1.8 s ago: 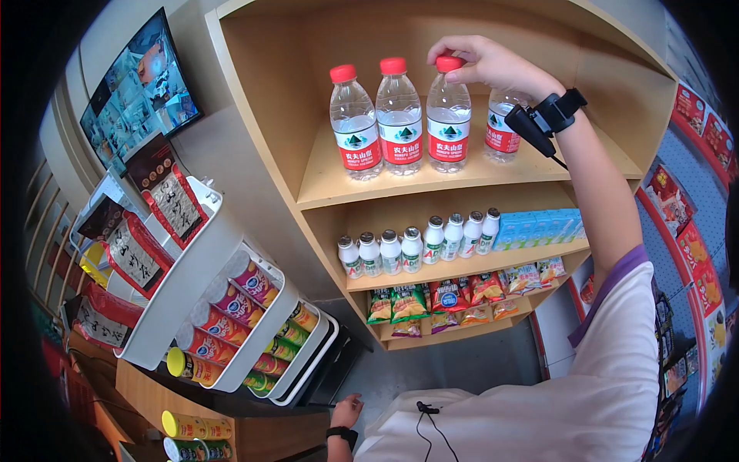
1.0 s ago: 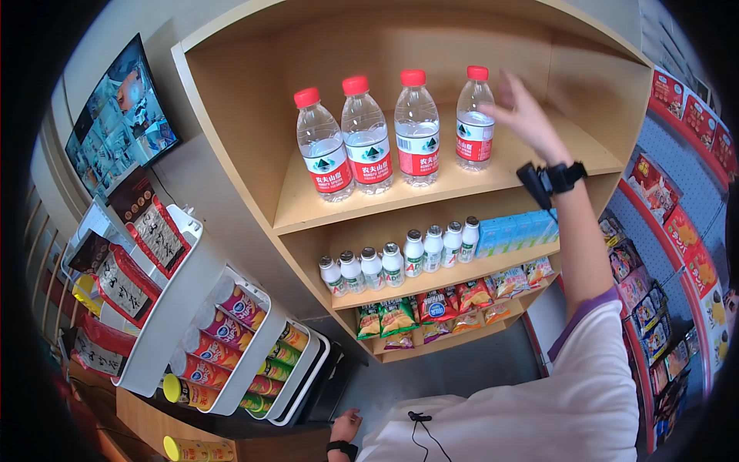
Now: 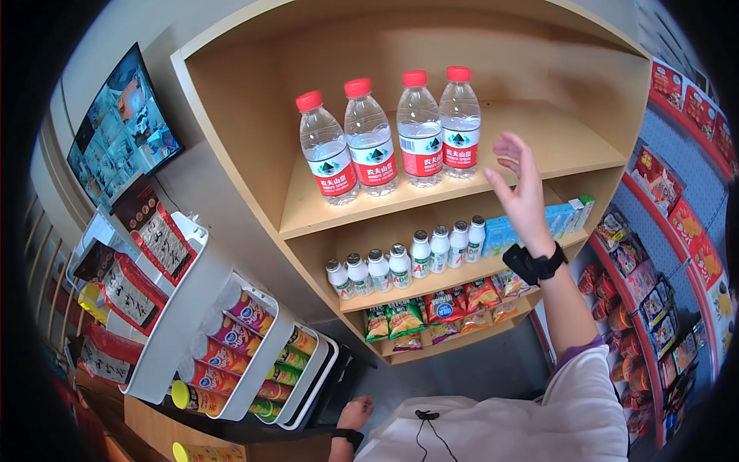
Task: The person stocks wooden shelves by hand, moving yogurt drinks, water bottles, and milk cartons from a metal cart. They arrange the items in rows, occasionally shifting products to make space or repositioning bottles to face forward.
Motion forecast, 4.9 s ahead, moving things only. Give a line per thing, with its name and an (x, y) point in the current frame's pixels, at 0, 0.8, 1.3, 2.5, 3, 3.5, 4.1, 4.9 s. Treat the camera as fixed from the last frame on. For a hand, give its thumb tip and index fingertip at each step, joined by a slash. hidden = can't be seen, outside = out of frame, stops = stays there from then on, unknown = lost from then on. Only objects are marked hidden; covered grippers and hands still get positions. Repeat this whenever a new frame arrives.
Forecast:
red-capped water bottle: (419, 133) (419, 133) (418, 128) (435, 129) stops
left hand: (373, 406)/(372, 397) (363, 101)/(356, 75) (456, 200)/(433, 155) (442, 313)/(449, 296) (447, 414)/(457, 402) (488, 438)/(497, 425) (504, 438)/(511, 424) (466, 366)/(474, 351)
right hand: (483, 170)/(503, 132) (439, 60)/(439, 40) (460, 161)/(469, 119) (551, 415)/(556, 408) outside outside/(585, 457) outside/(591, 460) (657, 172)/(647, 140)

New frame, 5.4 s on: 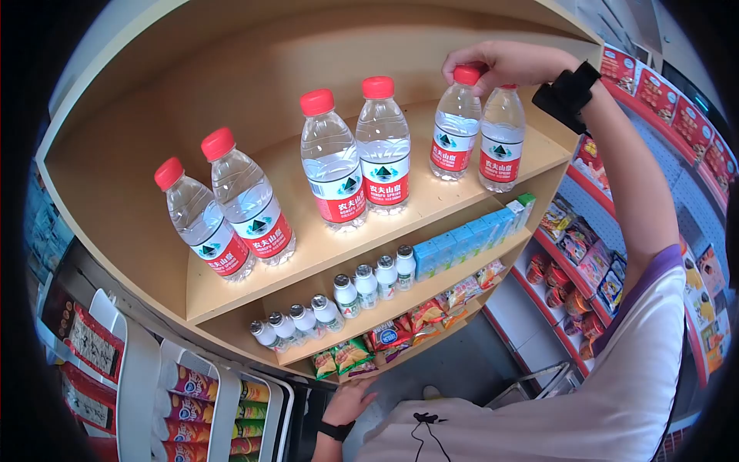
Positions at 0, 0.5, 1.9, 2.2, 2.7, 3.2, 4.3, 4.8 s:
red-capped water bottle: (456, 127) (447, 130) (439, 128) stops
red-capped water bottle: (501, 139) (494, 130) (473, 124) stops
left hand: (377, 394)/(376, 378) (454, 311)/(458, 289) (478, 167)/(439, 116) (492, 230)/(488, 199) (414, 393)/(424, 382) (449, 423)/(459, 411) unknown
right hand: (477, 97)/(458, 85) (475, 97)/(446, 81) (487, 156)/(484, 119) (537, 230)/(545, 212) (575, 443)/(579, 439) outside unknown

